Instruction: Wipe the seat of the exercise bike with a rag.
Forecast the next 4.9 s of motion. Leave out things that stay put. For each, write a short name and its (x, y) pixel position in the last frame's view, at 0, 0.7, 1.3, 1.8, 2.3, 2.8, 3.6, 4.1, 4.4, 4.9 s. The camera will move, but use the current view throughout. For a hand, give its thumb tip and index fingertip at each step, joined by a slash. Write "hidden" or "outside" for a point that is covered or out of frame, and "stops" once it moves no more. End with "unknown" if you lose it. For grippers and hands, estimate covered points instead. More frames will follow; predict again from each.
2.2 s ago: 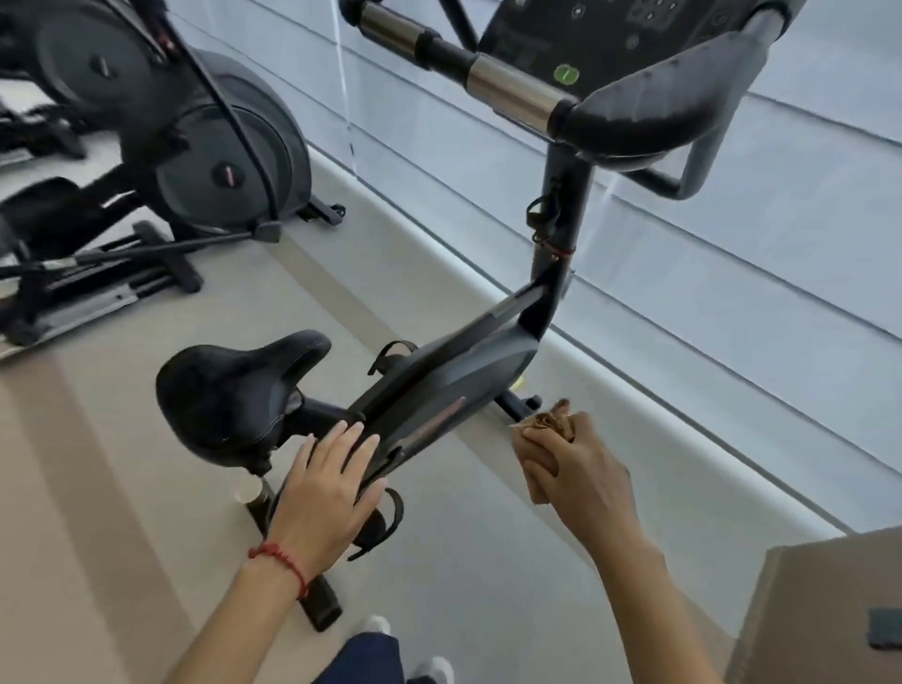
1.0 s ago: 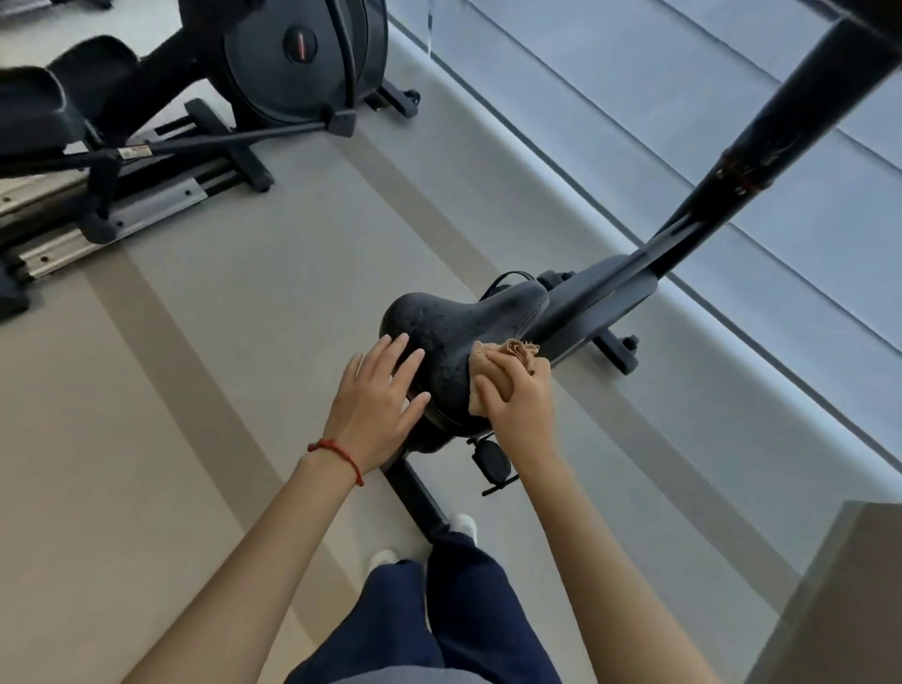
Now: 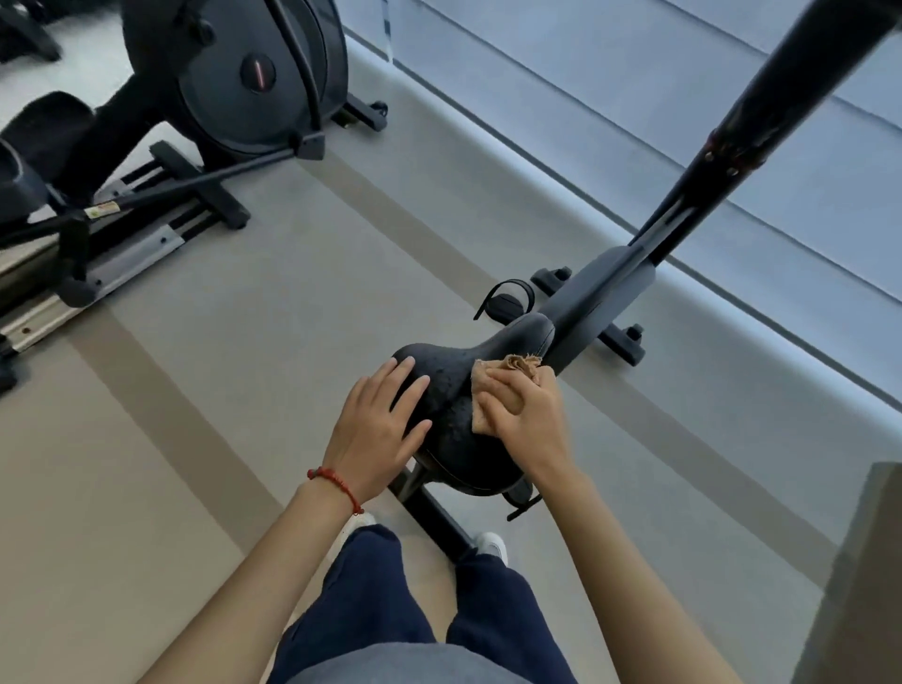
tan rag: (500, 386) (488, 430) (500, 450) (470, 453) (447, 441) (457, 431) (450, 431) (419, 388) (394, 397) (409, 350)
left hand: (430, 409)/(420, 382) (410, 418)/(420, 382) (404, 417)/(415, 385) (382, 395)/(419, 377) (388, 379)/(425, 368) (475, 365)/(510, 357) (491, 344)/(527, 363) (482, 338)/(523, 360) (477, 336)/(519, 358) (487, 320)/(518, 354)
right hand: (480, 387)/(485, 366) (464, 421)/(487, 401) (481, 440)/(508, 423) (463, 434)/(497, 441) (434, 419)/(465, 427) (458, 413)/(484, 414) (466, 416)/(480, 443) (430, 372)/(438, 393) (406, 386)/(410, 417) (429, 340)/(421, 367)

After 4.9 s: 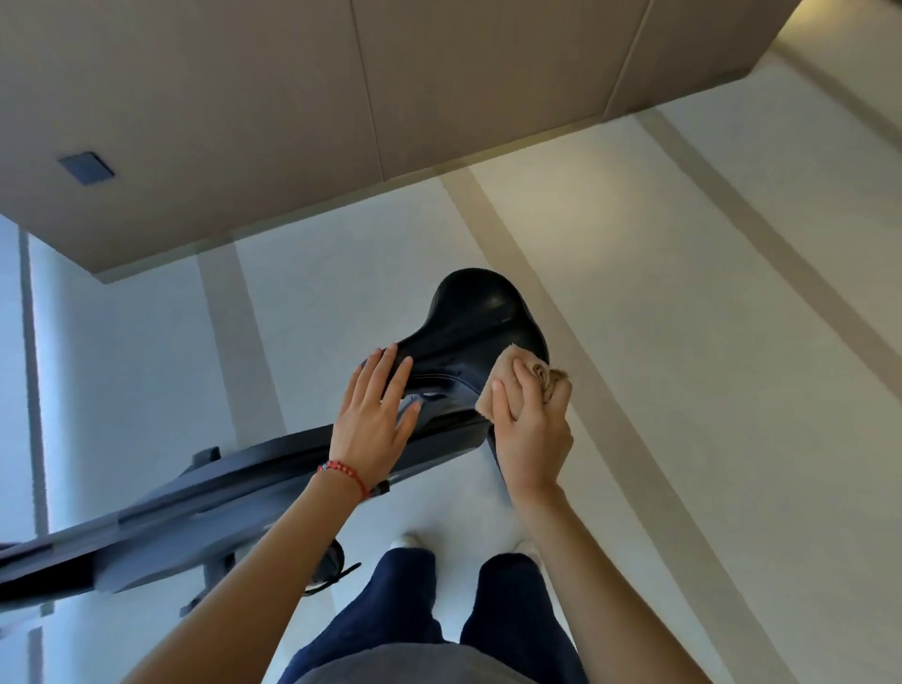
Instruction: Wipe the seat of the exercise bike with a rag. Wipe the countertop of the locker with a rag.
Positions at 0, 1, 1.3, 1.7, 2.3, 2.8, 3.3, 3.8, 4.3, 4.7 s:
tan rag: (514, 381) (494, 365) (525, 387) (511, 352) (566, 487) outside outside outside outside outside
left hand: (418, 396)/(403, 358) (409, 405)/(393, 362) (411, 402)/(393, 364) (417, 410)/(396, 368) (473, 455)/(455, 415) (810, 627)/(738, 577) outside outside outside outside
right hand: (492, 381)/(507, 362) (468, 376)/(481, 353) (503, 402)/(513, 375) (494, 356)/(504, 336) (552, 484)/(561, 452) outside outside outside outside outside

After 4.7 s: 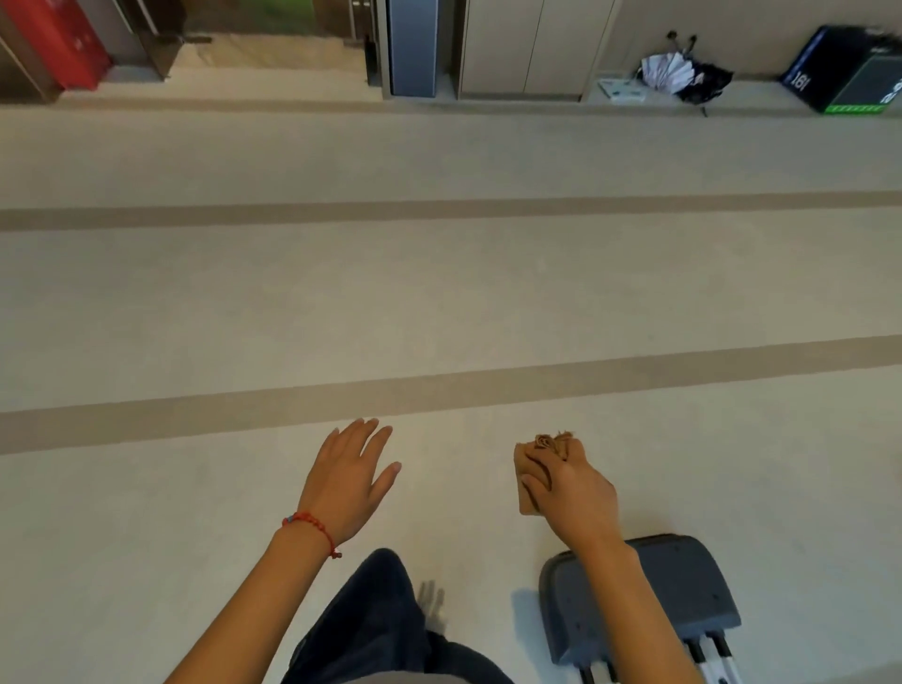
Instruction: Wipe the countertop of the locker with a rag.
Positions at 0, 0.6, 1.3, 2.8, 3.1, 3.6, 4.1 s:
tan rag: (538, 470) (521, 217) (560, 108) outside outside outside outside
left hand: (398, 451)/(378, 445) (428, 206)/(413, 228) (497, 98)/(482, 121) outside outside outside outside
right hand: (528, 465)/(526, 446) (514, 213)/(512, 207) (574, 115)/(562, 115) outside outside outside outside

